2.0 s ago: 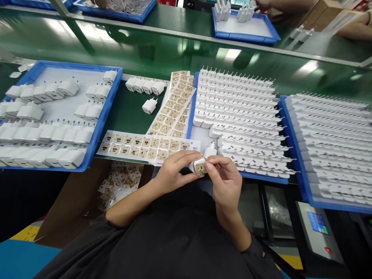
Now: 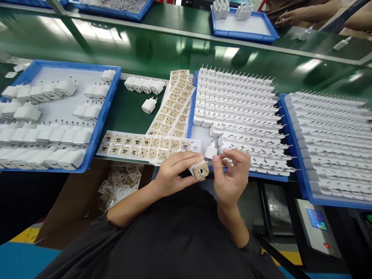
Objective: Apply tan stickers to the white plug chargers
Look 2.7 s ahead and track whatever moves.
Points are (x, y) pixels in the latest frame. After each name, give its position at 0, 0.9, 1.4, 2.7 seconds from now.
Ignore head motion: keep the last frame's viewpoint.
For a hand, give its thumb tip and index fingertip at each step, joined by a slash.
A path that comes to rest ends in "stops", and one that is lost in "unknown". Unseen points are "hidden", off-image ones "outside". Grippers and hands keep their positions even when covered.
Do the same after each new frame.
white plug charger: (199, 169) (199, 168) (174, 147) (119, 102)
white plug charger: (211, 150) (211, 150) (211, 150) (134, 100)
tan sticker: (201, 171) (199, 171) (207, 151) (205, 139)
left hand: (204, 176)/(207, 160) (202, 171)/(205, 162) (182, 154)/(176, 140) (123, 107)/(120, 98)
right hand: (214, 160)/(219, 155) (206, 165)/(204, 162) (212, 149)/(207, 146) (144, 104)/(139, 97)

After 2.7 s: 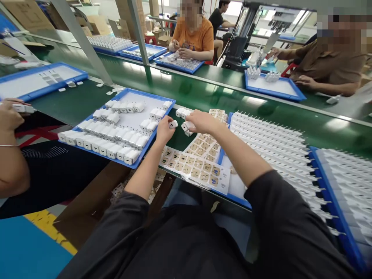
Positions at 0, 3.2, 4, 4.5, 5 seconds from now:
white plug charger: (173, 125) (181, 125) stops
left hand: (172, 128)/(173, 122) (201, 171)/(203, 169) (213, 192)/(220, 181) (208, 190)/(217, 183) (208, 181)/(216, 175)

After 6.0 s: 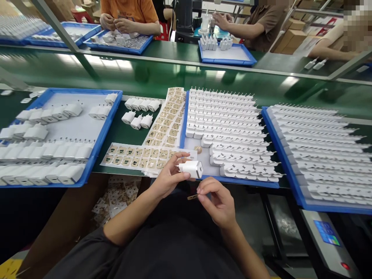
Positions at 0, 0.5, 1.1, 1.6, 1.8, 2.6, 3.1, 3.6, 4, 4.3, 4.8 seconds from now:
white plug charger: (192, 169) (187, 176) (190, 176) (189, 175) (188, 175) (187, 172) (185, 170) (184, 167) (154, 147) (124, 133) (123, 134)
tan sticker: (192, 197) (189, 203) (198, 179) (196, 179) (195, 179) (191, 178) (190, 179) (198, 183) (202, 147) stops
left hand: (190, 174)/(188, 157) (192, 186)/(193, 166) (191, 184)/(193, 168) (191, 184)/(193, 168) (191, 184)/(193, 169) (190, 180)/(186, 171) (188, 176)/(186, 175) (186, 176)/(181, 164) (158, 152)/(154, 139) (127, 137)/(123, 129) (144, 141)/(140, 134)
right hand: (199, 195)/(200, 196) (194, 196)/(194, 198) (202, 174)/(203, 174) (201, 173)/(201, 173) (200, 173)/(201, 173) (199, 171)/(199, 165) (193, 171)/(192, 170) (202, 176)/(201, 176) (203, 150)/(201, 144) (199, 154)/(197, 151) (184, 176)/(178, 169)

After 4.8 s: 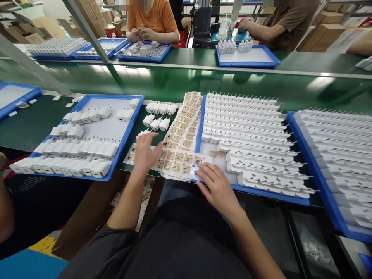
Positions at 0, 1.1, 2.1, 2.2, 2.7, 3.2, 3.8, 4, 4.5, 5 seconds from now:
white plug charger: hidden hidden (218, 175) (214, 180) (213, 181) (213, 181) (212, 182) (212, 182) (212, 181) (209, 178)
tan sticker: hidden (204, 175) (209, 200) (206, 201) (211, 194) (213, 185) (212, 185) (210, 186) (210, 184) (208, 187)
left hand: (162, 144)/(159, 136) (193, 169)/(196, 163) (216, 180)/(213, 165) (213, 188)/(211, 170) (208, 189)/(210, 173) (211, 189)/(211, 176) (212, 189)/(211, 176) (213, 189)/(211, 177) (212, 188)/(207, 177) (209, 184)/(206, 184)
right hand: (199, 181)/(194, 173) (211, 175)/(208, 174) (220, 199)/(221, 201) (216, 201)/(218, 202) (220, 192)/(222, 193) (222, 182)/(225, 182) (220, 182)/(223, 181) (217, 182)/(222, 182) (221, 180)/(225, 174) (213, 180)/(215, 179)

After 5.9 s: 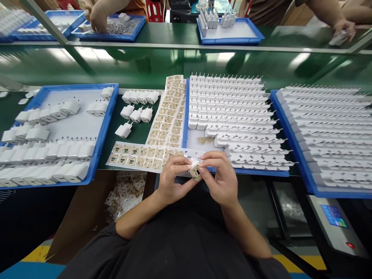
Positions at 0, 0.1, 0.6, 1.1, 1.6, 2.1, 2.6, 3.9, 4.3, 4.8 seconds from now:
white plug charger: (195, 169) (193, 166) (179, 158) (134, 128) (133, 132) stops
tan sticker: (196, 173) (198, 174) (203, 139) (203, 136) stops
tan sticker: hidden hidden hidden hidden hidden hidden (203, 161) (193, 189) (198, 182) (202, 167)
sheet of tan stickers: (154, 157) (154, 157) (154, 157) (154, 157) (156, 160) (161, 167) (164, 158) stops
left hand: (199, 177)/(191, 169) (195, 174)/(187, 163) (181, 165)/(173, 151) (138, 134)/(131, 129) (163, 145)/(164, 140) (185, 158)/(187, 150) (183, 147)/(185, 144) (195, 172)/(192, 157) (194, 171)/(191, 156) (198, 174)/(197, 158)
right hand: (201, 169)/(198, 169) (200, 179)/(198, 181) (204, 143)/(201, 135) (198, 152)/(194, 147) (199, 157)/(193, 153) (189, 160)/(184, 157) (205, 162)/(201, 162) (199, 182)/(198, 184) (204, 176)/(204, 177) (210, 163)/(211, 162)

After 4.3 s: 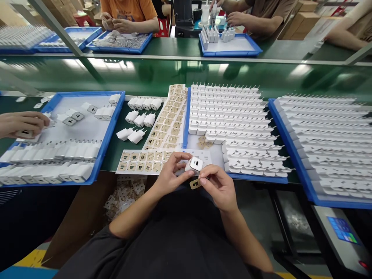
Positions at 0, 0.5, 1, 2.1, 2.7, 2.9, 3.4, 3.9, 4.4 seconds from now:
white plug charger: (195, 164) (196, 169) (195, 169) (195, 167) (194, 167) (193, 168) (153, 144) (143, 137) (139, 135)
tan sticker: (195, 184) (200, 170) (198, 171) (199, 173) (196, 172) (194, 171) (202, 141) (200, 138) (200, 138)
left hand: (193, 174)/(190, 159) (197, 177)/(196, 162) (197, 178)/(196, 163) (196, 175)/(194, 176) (196, 177)/(191, 172) (195, 178)/(190, 167) (156, 148)/(149, 135) (146, 145)/(138, 139) (144, 136)/(140, 131)
right hand: (201, 178)/(201, 179) (207, 166)/(209, 166) (204, 167)/(206, 165) (198, 170)/(198, 164) (202, 166)/(198, 163) (199, 169)/(196, 168) (207, 148)/(204, 140) (199, 151)/(197, 144) (189, 157)/(187, 152)

